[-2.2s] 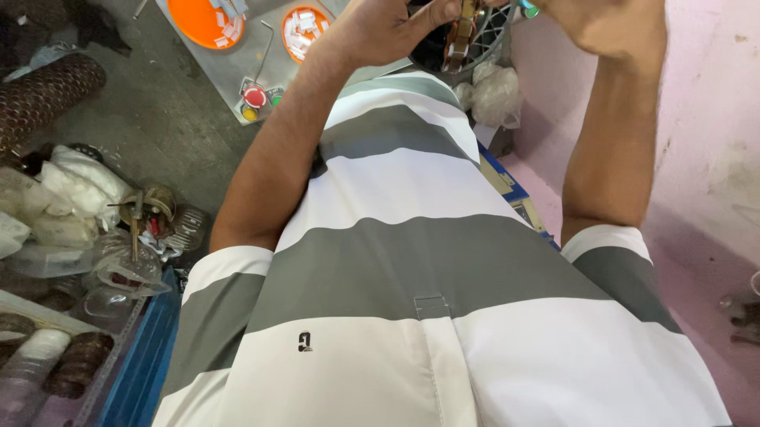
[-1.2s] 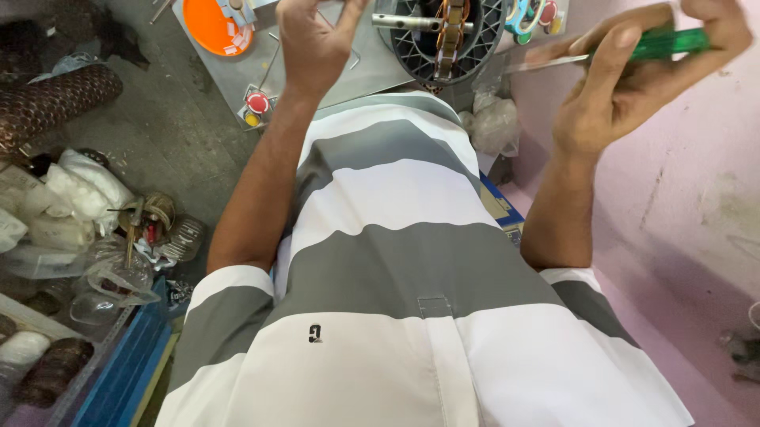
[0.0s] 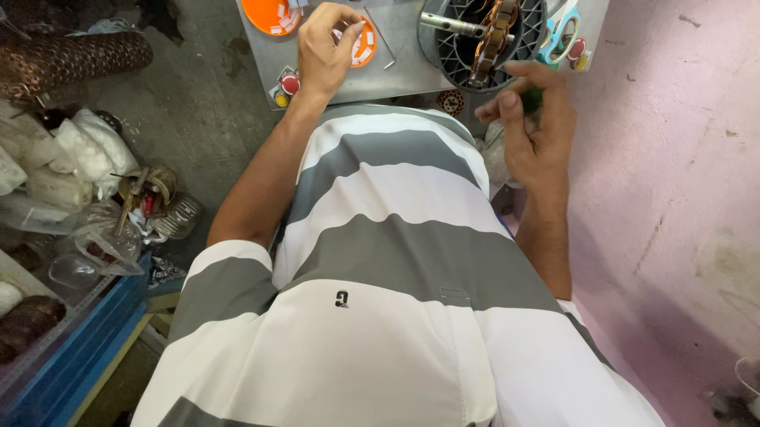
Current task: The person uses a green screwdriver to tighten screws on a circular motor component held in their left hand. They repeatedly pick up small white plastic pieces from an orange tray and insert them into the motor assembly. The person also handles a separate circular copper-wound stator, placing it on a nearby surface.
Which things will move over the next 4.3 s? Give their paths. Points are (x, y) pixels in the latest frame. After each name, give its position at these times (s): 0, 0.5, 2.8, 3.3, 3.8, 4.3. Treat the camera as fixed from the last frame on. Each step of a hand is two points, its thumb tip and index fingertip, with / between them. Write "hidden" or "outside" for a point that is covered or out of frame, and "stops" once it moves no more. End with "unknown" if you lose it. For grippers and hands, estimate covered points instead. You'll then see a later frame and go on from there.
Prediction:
green screwdriver: (530, 101) (514, 108) (523, 63) (532, 31) (530, 46) (527, 46)
copper-wound stator with shaft: (495, 36) (495, 36) hidden (472, 38) (471, 48) (470, 54)
small white plastic piece: (355, 26) (472, 76) (490, 38) (485, 39) (485, 58) hidden
left hand: (362, 27)/(358, 24) (471, 84)/(474, 52) unknown
right hand: (502, 92)/(510, 75) (470, 91)/(487, 74) (496, 44)/(498, 37) (490, 40)/(495, 35) (485, 52)/(496, 50) (484, 55)/(495, 54)

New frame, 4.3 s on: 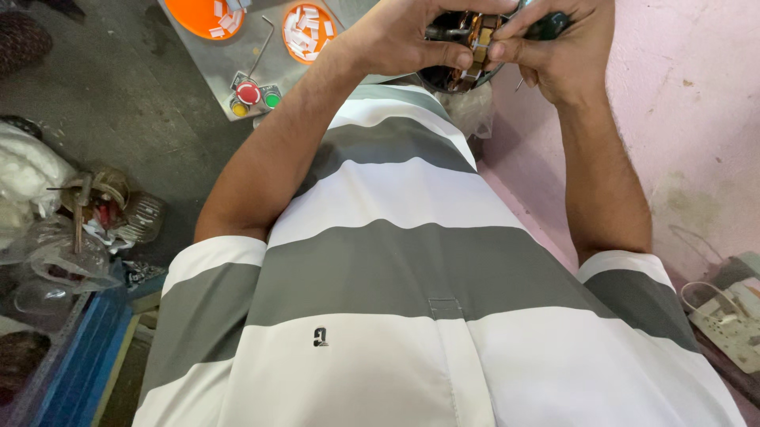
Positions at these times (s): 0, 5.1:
green screwdriver: (544, 28) (718, 39)
copper-wound stator with shaft: (477, 43) (532, 18)
left hand: (470, 69)/(502, 6) (460, 4)/outside
right hand: (492, 40)/(506, 40) (680, 26)/outside

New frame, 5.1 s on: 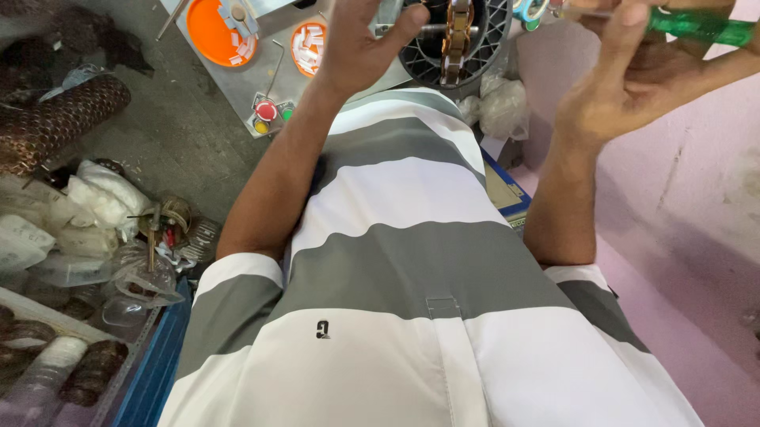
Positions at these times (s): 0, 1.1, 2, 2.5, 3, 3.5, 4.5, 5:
green screwdriver: (671, 23) (557, 73) (500, 111) (502, 99) (475, 97) (491, 73) (485, 61) (469, 54)
copper-wound stator with shaft: (457, 33) (457, 33) (457, 33) (457, 33) (457, 33) (439, 26) (427, 35) (425, 34)
small white plastic piece: hidden hidden (451, 90) (454, 77) (440, 61) (456, 25) (448, 28) (443, 26)
left hand: (422, 17)/outside (336, 24)/(331, 19) (439, 92)/(435, 89) (448, 82)/(444, 65) (433, 58)/(430, 52) (432, 19)/outside (437, 21)/(454, 4) (436, 21)/(452, 4)
right hand: (632, 14)/(748, 3) (533, 55)/(527, 36) (455, 90)/(465, 84) (464, 76)/(472, 67) (444, 59)/(452, 55) (458, 31)/(466, 30) (454, 34)/(452, 25) (455, 40)/(446, 29)

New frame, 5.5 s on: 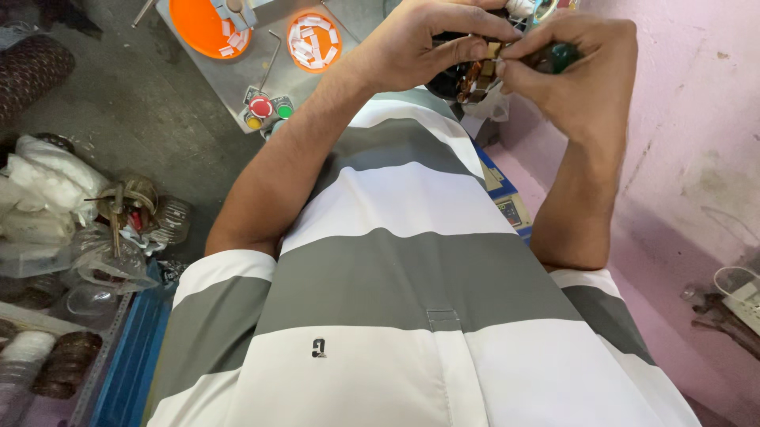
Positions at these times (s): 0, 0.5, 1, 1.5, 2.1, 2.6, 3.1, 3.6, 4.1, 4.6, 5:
green screwdriver: (556, 57) (564, 49) (547, 45) (550, 54) (626, 5) (562, 73) (544, 65) (630, 91) (654, 10) outside outside
copper-wound stator with shaft: (481, 65) (488, 61) (477, 64) (473, 68) (481, 53) (482, 47) (486, 43) (489, 40) (481, 58) (549, 116) (645, 156)
left hand: (487, 50)/(508, 27) (480, 81)/(510, 22) (475, 84)/(505, 31) (473, 85)/(503, 33) (477, 101)/outside (480, 91)/(492, 10) (484, 95)/(491, 14) (484, 95)/(495, 8) (477, 100)/outside (496, 123)/outside (498, 86)/(517, 5)
right hand: (506, 60)/(513, 54) (504, 56)/(513, 50) (496, 62)/(511, 52) (494, 60)/(508, 54) (622, 7)/outside (516, 54)/(660, 73) (514, 41)/(623, 68) (579, 59)/(731, 123) (626, 8)/outside outside outside

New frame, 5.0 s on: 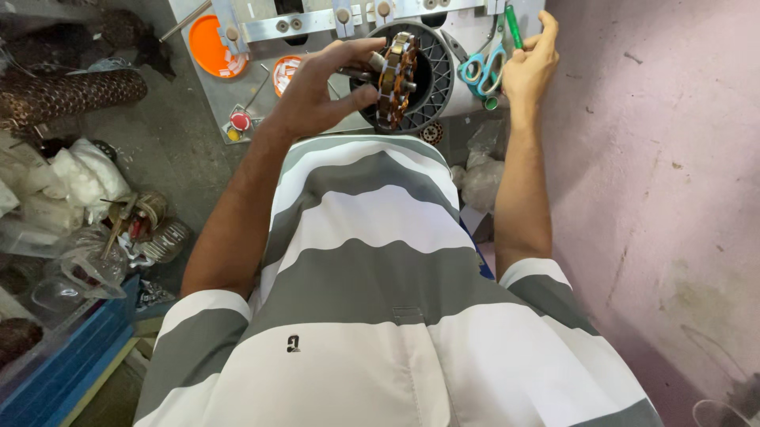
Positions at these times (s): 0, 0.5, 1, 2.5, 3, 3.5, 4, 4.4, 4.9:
green screwdriver: (514, 30) (419, 109) (432, 65) outside outside (16, 23) outside outside outside
copper-wound stator with shaft: (397, 81) (391, 81) (369, 89) outside outside stops
short metal shaft sleeve: hidden (350, 71) (257, 158) hidden outside outside outside outside hidden
left hand: (381, 102)/(382, 41) (352, 70)/(349, 67) (273, 142)/(268, 138) outside outside outside outside outside outside
right hand: (520, 51)/(541, 13) (382, 118)/(414, 69) (398, 82)/(407, 65) outside outside outside/(21, 41) outside outside outside

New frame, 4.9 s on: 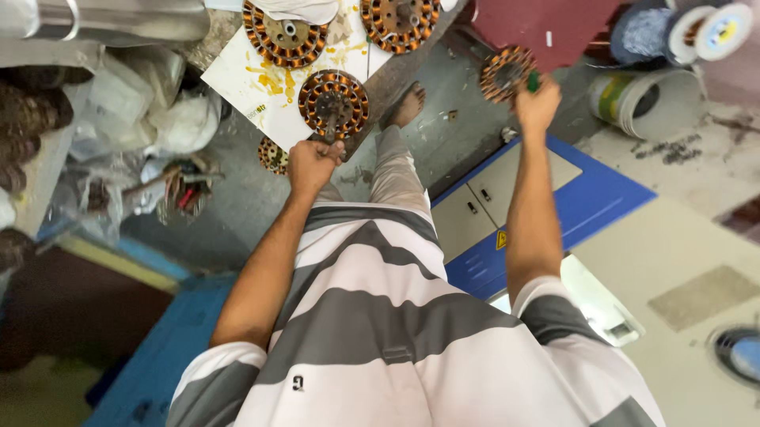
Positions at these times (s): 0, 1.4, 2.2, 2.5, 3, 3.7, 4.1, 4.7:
green screwdriver: (533, 83) outside outside outside outside outside outside outside
copper-wound stator with shaft: (508, 74) outside outside outside outside outside outside outside
left hand: (342, 142)/(337, 157) outside outside outside outside outside outside outside
right hand: (518, 76)/(526, 82) outside outside outside outside outside outside outside

